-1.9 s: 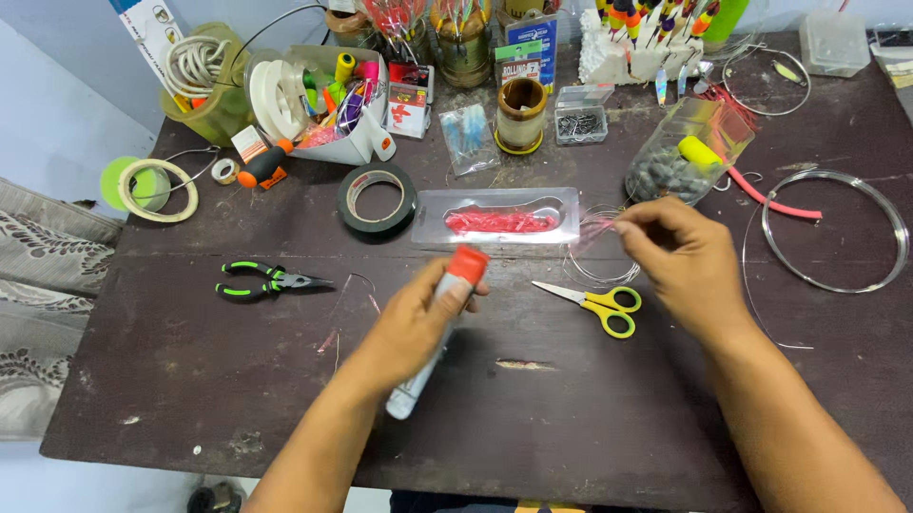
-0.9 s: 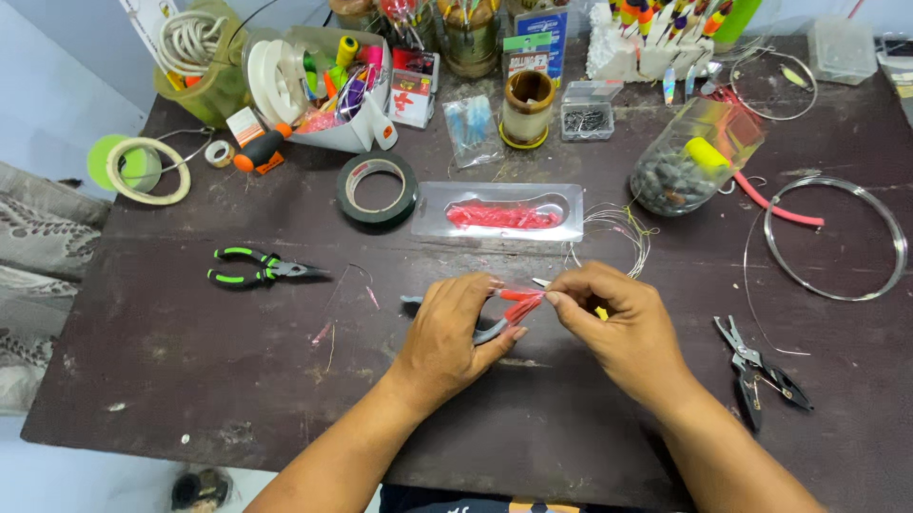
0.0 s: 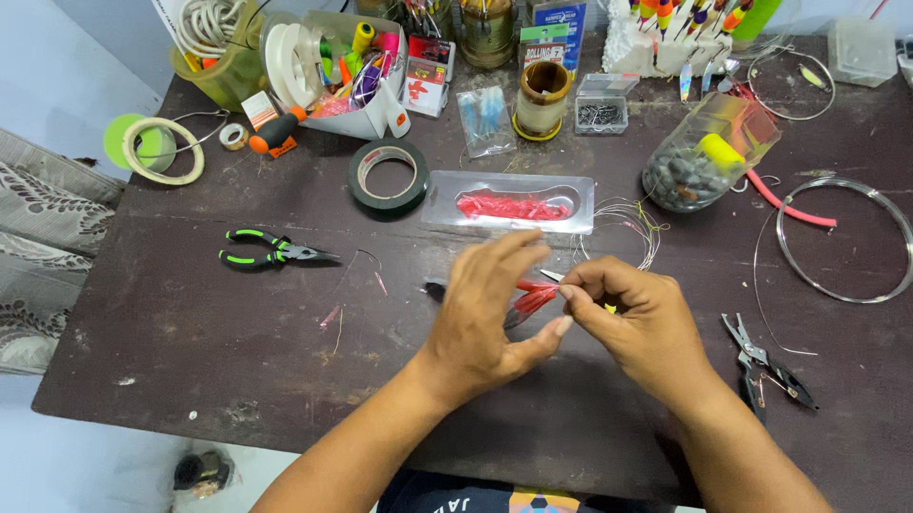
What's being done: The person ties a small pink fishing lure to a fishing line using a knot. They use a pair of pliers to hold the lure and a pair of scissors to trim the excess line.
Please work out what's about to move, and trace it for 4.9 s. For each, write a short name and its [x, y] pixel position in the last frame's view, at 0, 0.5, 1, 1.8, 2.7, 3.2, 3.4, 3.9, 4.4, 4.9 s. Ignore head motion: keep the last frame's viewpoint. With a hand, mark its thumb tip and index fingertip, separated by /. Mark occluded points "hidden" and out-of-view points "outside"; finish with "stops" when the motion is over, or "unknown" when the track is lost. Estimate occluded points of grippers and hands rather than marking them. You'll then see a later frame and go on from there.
metal spring clamp with orange tips: [511, 313] [503, 304] [507, 293] [510, 284] [508, 284] [508, 286] [509, 286] [505, 285] [505, 285] [498, 285]
small pink fishing lure: [544, 295] [554, 290] [561, 276] [574, 270] [574, 268] [570, 274] [571, 274] [572, 268] [572, 263] [569, 261]
left hand: [570, 326]/[548, 247] [564, 291]/[561, 281] [564, 273]/[565, 268] [567, 268]/[573, 264] [567, 267]/[570, 265] [565, 268]/[569, 266] [567, 267]/[570, 266] [559, 267]/[563, 264] [560, 260]/[564, 258] [560, 259]/[561, 262]
right hand: [565, 290]/[563, 291] [566, 292]/[562, 295] [569, 276]/[568, 278] [577, 280]/[573, 274] [572, 284]/[568, 259] [576, 275]/[568, 266] [578, 275]/[570, 268] [577, 286]/[572, 263] [564, 277]/[568, 248] [577, 260]/[588, 269]

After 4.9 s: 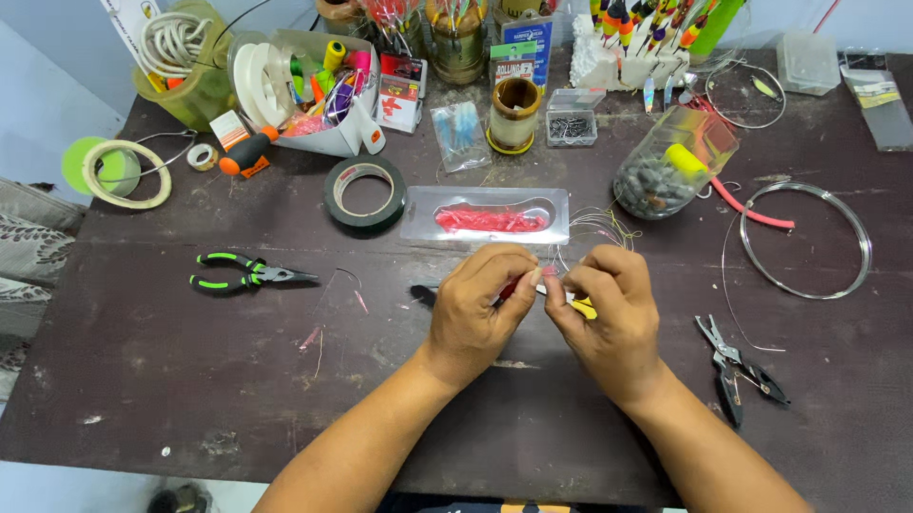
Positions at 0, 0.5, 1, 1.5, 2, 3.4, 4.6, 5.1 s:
right hand: [555, 272]/[567, 281] [542, 283]/[560, 283] [549, 283]/[553, 254] [546, 279]/[542, 257] [540, 275]/[530, 267] [541, 283]/[545, 252] [552, 279]/[543, 252] [546, 273]/[533, 248]

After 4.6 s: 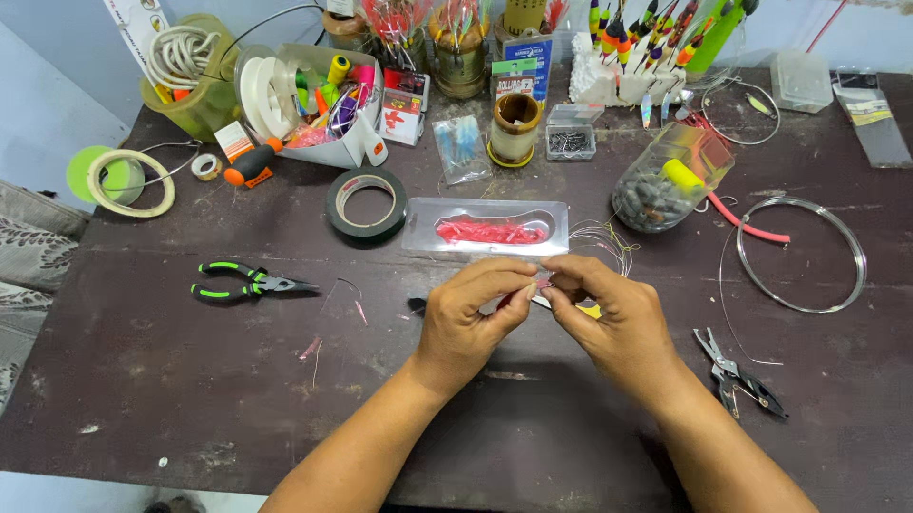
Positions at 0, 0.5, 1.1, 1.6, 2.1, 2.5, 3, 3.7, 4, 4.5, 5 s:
metal spring clamp with orange tips: [476, 308] [472, 306] [467, 306] [468, 308] [471, 298] [465, 300] [464, 299] [465, 298] [463, 300] [457, 299] [445, 312]
small pink fishing lure: [541, 284] [535, 282] [521, 287] [523, 286] [508, 279] [505, 283] [507, 281] [509, 280] [509, 279] [504, 284] [496, 287]
left hand: [535, 288]/[539, 285] [531, 283]/[534, 284] [524, 286]/[524, 284] [528, 289]/[528, 289] [520, 272]/[519, 272] [520, 276]/[519, 276] [518, 279]/[518, 275] [513, 279]/[515, 277] [513, 282]/[514, 279] [505, 285]/[510, 266] [499, 299]/[503, 278]
right hand: [551, 292]/[542, 265] [545, 286]/[533, 261] [537, 287]/[527, 278] [540, 290]/[533, 279] [538, 277]/[528, 268] [532, 285]/[519, 266] [531, 282]/[520, 265] [524, 280]/[511, 272] [528, 280]/[511, 280] [528, 285]/[516, 286] [508, 292]/[496, 292]

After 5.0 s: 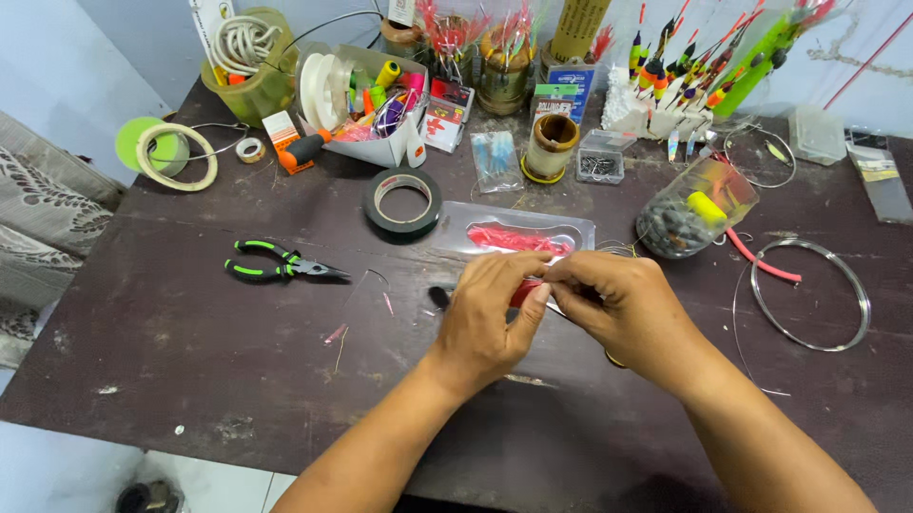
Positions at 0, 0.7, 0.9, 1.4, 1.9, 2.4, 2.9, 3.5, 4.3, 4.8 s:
metal spring clamp with orange tips: [492, 301] [488, 298] [486, 297] [484, 293] [491, 288] [507, 281] [508, 273] [510, 280] [571, 312] [488, 349]
small pink fishing lure: [542, 282] [539, 275] [538, 275] [540, 267] [552, 261] [559, 260] [543, 252] [550, 265] [655, 257] [536, 272]
thin yellow thread: [646, 258] [646, 258] [646, 258] [646, 258] [646, 258] [646, 258] [646, 258] [654, 248] [675, 218] [647, 235]
left hand: [547, 292]/[549, 274] [541, 273]/[546, 283] [541, 276]/[542, 282] [541, 269]/[543, 272] [546, 264]/[548, 262] [554, 261]/[556, 259] [536, 251]/[535, 254] [544, 262]/[543, 267] [653, 252]/[648, 263] [525, 261]/[534, 278]
right hand: [550, 289]/[541, 288] [546, 286]/[536, 288] [548, 282]/[535, 284] [551, 274]/[539, 272] [603, 296]/[601, 266] [651, 284]/[648, 273] [687, 276]/[681, 268] [658, 246]/[649, 236] [687, 224]/[676, 221] [689, 232]/[677, 229]

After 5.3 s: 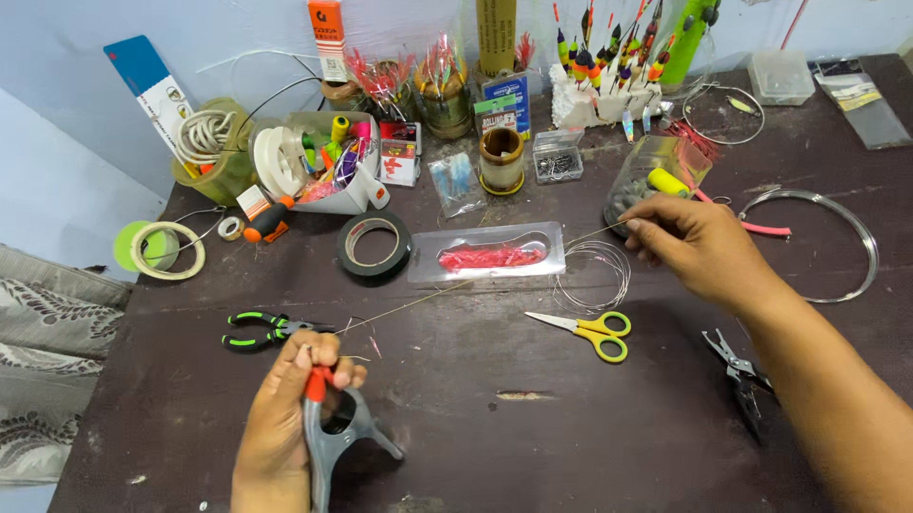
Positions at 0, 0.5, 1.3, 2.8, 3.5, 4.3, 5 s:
metal spring clamp with orange tips: [331, 430] [364, 401] [427, 340] stops
small pink fishing lure: [321, 359] [409, 345] [479, 309] stops
thin yellow thread: [471, 281] [515, 280] [508, 276] [521, 281] [587, 231] [589, 224] [596, 228]
left hand: [308, 349]/[320, 361] [399, 339]/[407, 347] [472, 314]/[473, 318] [469, 314]/[473, 313] [474, 311]/[478, 309] stops
right hand: [634, 226]/[622, 228] [619, 229]/[607, 204] [497, 290]/[490, 296] [545, 265]/[542, 275] [504, 313]/[505, 315] [495, 296]/[492, 293] [496, 305]/[500, 302]

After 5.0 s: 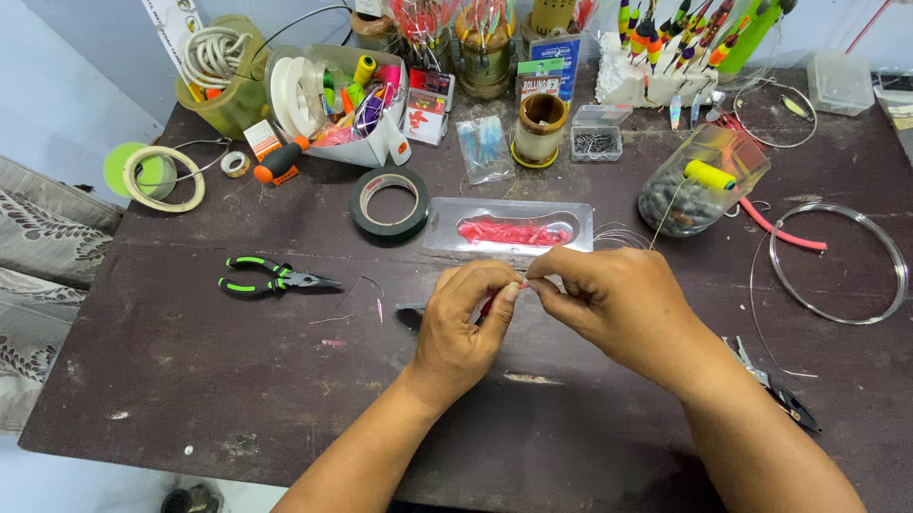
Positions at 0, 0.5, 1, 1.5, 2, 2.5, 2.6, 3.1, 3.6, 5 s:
thin yellow thread: [663, 219] [663, 219] [659, 224] [656, 219] [658, 217] [652, 216] [650, 216] [648, 212] [640, 237] [631, 231]
right hand: [535, 288]/[539, 285] [539, 277]/[532, 281] [531, 283]/[528, 287] [531, 285]/[525, 290] [531, 283]/[523, 286] [537, 276]/[520, 275] [536, 269]/[519, 270] [539, 265]/[522, 260] [542, 306]/[528, 301] [551, 317]/[542, 316]

